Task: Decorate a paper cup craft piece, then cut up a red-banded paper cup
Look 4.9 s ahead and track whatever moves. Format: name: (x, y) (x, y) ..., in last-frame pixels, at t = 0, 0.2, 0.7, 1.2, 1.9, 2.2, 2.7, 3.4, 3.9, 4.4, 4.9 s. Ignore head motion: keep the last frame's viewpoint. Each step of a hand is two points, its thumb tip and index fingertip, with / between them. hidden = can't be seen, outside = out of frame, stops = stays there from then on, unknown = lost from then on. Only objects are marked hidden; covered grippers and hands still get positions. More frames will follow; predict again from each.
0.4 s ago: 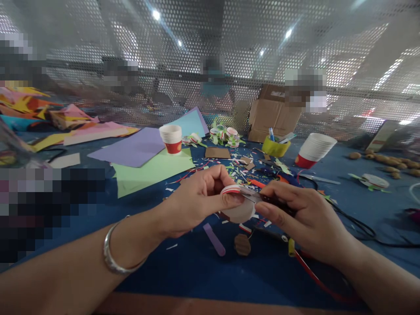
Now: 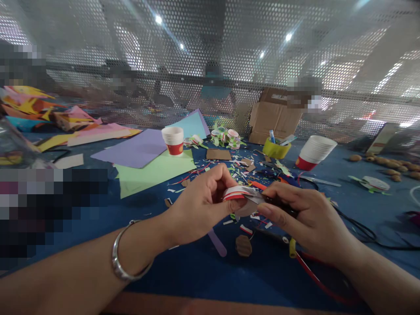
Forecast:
round white paper cup base with red band: (241, 200) (240, 203) (238, 206) (240, 202) (240, 203) (239, 204) (238, 204) (239, 205) (239, 204) (239, 203) (233, 193)
small metal-bladed cutter: (262, 199) (262, 200) (258, 198) (259, 196) (259, 198) (258, 198) (255, 195) (257, 196) (256, 194) (256, 192) hidden
left hand: (250, 199)/(232, 193) (251, 201)/(232, 196) (252, 202)/(230, 196) (249, 198)/(231, 195) (250, 200)/(233, 195) (251, 202)/(233, 197) (252, 200)/(233, 195) (261, 201)/(234, 195) (260, 197)/(235, 193) (259, 198)/(235, 192) (247, 190)/(233, 186)
right hand: (258, 206)/(269, 216) (257, 207)/(265, 215) (254, 203)/(265, 217) (255, 202)/(267, 216) (255, 202)/(267, 217) (254, 203)/(267, 217) (253, 202)/(265, 218) (254, 201)/(267, 221) (255, 198)/(272, 218) (253, 196)/(271, 217) (256, 189)/(274, 208)

